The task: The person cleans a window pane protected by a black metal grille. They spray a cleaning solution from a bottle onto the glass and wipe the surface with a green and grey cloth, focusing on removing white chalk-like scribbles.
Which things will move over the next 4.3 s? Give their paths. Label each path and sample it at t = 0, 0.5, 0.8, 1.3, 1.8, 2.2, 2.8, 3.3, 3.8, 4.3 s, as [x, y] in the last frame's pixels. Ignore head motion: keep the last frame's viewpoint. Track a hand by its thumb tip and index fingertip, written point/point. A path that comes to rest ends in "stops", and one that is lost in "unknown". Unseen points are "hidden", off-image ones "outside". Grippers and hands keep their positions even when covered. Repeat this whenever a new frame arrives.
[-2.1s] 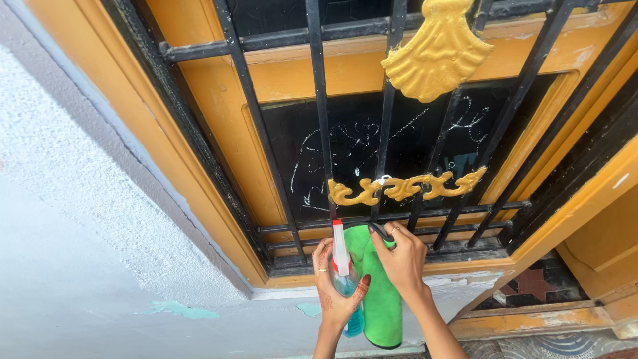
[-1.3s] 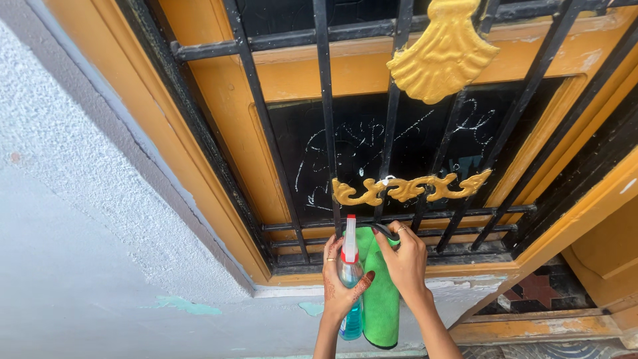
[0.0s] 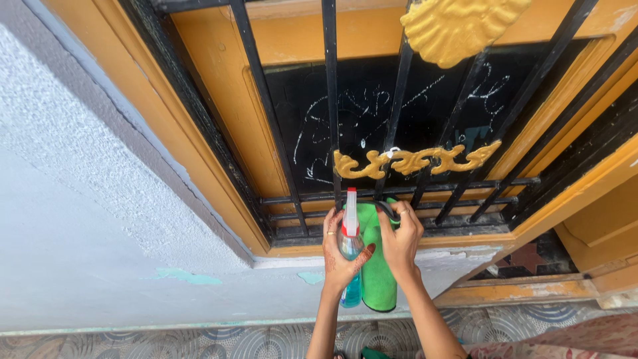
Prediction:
spray bottle of blue cleaner: [351, 249] [347, 256] [344, 258] [342, 262] [339, 276] [341, 280] [343, 286] [344, 294] [351, 300] [352, 302]
green and grey cloth: [378, 256] [397, 247] [413, 241] [426, 234] [419, 240] [409, 244] [414, 242] [431, 245] [426, 247] [390, 285]
left hand: [373, 248]/[345, 212] [371, 252]/[341, 215] [372, 256]/[343, 218] [367, 260]/[336, 223] [363, 277]/[337, 236] [363, 275]/[343, 242] [363, 280]/[357, 251] [372, 284]/[361, 260] [379, 300]/[374, 268] [379, 302]/[373, 276]
right hand: [381, 209]/[387, 210] [420, 227]/[420, 221] [431, 230]/[435, 224] [446, 230]/[455, 228] [445, 234]/[445, 227] [434, 235]/[435, 231] [422, 227]/[448, 227] [451, 230]/[462, 217] [444, 235]/[446, 219] [421, 244]/[415, 236]

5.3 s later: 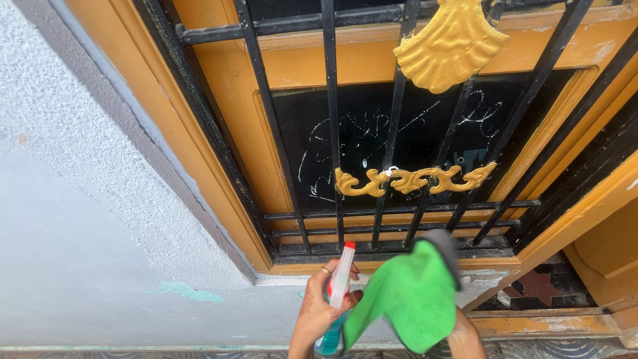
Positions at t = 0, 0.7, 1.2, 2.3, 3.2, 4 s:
spray bottle of blue cleaner: [337, 302] [323, 311] [326, 308] [339, 300] [340, 280] [340, 276]
green and grey cloth: [411, 294] [474, 280] [440, 260] [445, 270] [421, 262] [409, 256]
left hand: [359, 297]/[355, 275] [347, 308]/[342, 285] [349, 304]/[345, 282] [360, 297]/[357, 275] [360, 273]/[352, 256] [357, 263]/[353, 247]
right hand: [412, 264]/[396, 259] [445, 265]/[450, 249] [407, 267]/[413, 254] [408, 273]/[413, 266] [405, 249]/[413, 240] [392, 234]/[397, 230]

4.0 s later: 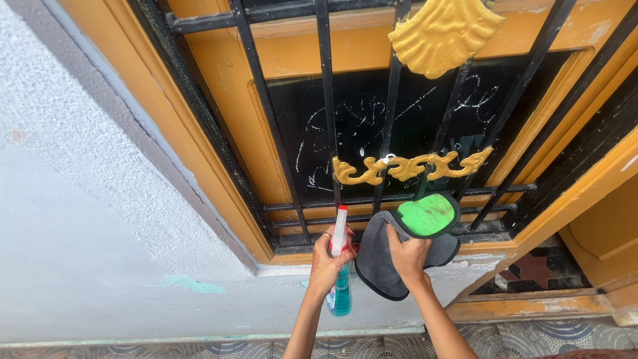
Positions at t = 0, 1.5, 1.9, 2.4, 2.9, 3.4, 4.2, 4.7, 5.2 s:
spray bottle of blue cleaner: [339, 263] [322, 260] [313, 263] [314, 260] [306, 251] [297, 216] [285, 164] [266, 112] [259, 140]
green and grey cloth: [407, 242] [419, 234] [419, 233] [422, 236] [423, 236] [424, 233] stops
left hand: [355, 250]/[352, 235] [346, 252]/[349, 226] [338, 251]/[333, 235] [334, 250]/[333, 229] [333, 243]/[325, 220] [322, 209]/[320, 184] [314, 146]/[310, 132] [289, 61]/[299, 45] [275, 109]/[278, 54]
right hand: [390, 221]/[395, 217] [406, 214]/[412, 208] [406, 214]/[411, 209] [408, 219]/[414, 212] [409, 221]/[417, 213] [410, 218]/[416, 212] [410, 216]/[415, 209] stops

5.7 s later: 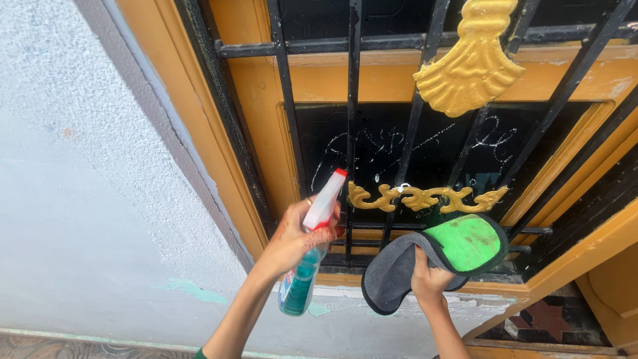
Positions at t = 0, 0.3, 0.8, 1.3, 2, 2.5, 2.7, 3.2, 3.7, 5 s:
spray bottle of blue cleaner: [309, 245] [308, 277] [273, 237] [258, 220] [282, 300] [337, 315] [396, 311] [456, 299] [450, 290] [267, 300]
green and grey cloth: [433, 258] [433, 258] [433, 258] [436, 258] [439, 258] [466, 268] [513, 283] [564, 301] [554, 292] [526, 277]
left hand: [340, 235]/[337, 217] [338, 270]/[333, 249] [290, 225]/[290, 206] [279, 209]/[278, 187] [305, 289]/[300, 275] [366, 314]/[364, 284] [429, 310]/[427, 284] [494, 303]/[486, 268] [488, 296]/[480, 261] [282, 283]/[278, 272]
right hand: [418, 242]/[425, 235] [420, 242]/[425, 236] [419, 242]/[424, 236] [422, 241]/[429, 235] [425, 242]/[431, 236] [452, 253]/[461, 246] [510, 267]/[530, 264] [571, 285]/[577, 281] [559, 276]/[562, 273] [513, 259]/[533, 259]

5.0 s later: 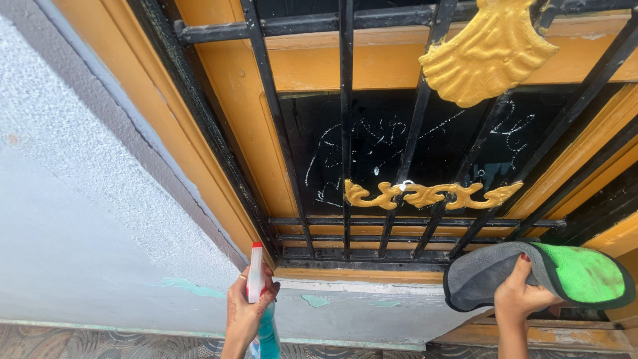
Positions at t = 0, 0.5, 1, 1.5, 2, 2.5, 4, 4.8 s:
spray bottle of blue cleaner: [261, 307] [244, 268] [149, 194] [200, 253] [245, 296] [264, 314] [381, 319] [439, 312]
green and grey cloth: [539, 274] [539, 274] [540, 274] [537, 270] [536, 272] [534, 281] [525, 298] [569, 319]
left hand: [277, 288]/[271, 276] [265, 259]/[252, 236] [148, 161]/[143, 129] [209, 228]/[210, 195] [259, 274]/[253, 261] [282, 302]/[276, 292] [408, 322]/[404, 289] [485, 317]/[476, 286]
right hand: [526, 255]/[548, 255] [530, 258]/[536, 254] [533, 253]/[544, 252] [529, 251]/[549, 250] [530, 255]/[549, 252] [526, 262]/[538, 260] [522, 287]/[524, 279] [570, 317]/[588, 316]

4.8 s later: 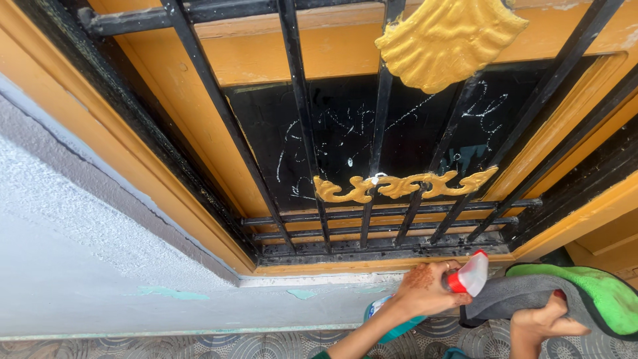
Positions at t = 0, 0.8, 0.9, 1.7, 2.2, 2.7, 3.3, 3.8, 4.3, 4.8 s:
spray bottle of blue cleaner: [424, 301] [411, 298] [407, 299] [337, 322] [336, 329] [331, 324] [332, 320] [331, 316] stops
green and grey cloth: [554, 295] [549, 291] [537, 292] [450, 294] [448, 291] [452, 291] [450, 286] [447, 280] [448, 283] [455, 290]
left hand: [469, 305]/[460, 272] [454, 300]/[444, 269] [445, 300]/[439, 269] [362, 313]/[359, 289] [358, 326]/[356, 303] [350, 325]/[348, 302] [351, 320]/[347, 298] [347, 317]/[344, 296] [347, 313]/[345, 290] [346, 313]/[344, 290]
right hand: [555, 293]/[573, 292] [547, 288]/[565, 289] [535, 285]/[546, 280] [444, 266]/[457, 272] [448, 264]/[452, 254] [453, 261]/[449, 247] [452, 264]/[448, 248] [461, 255]/[450, 233] [467, 265]/[453, 245] [471, 267]/[459, 240]

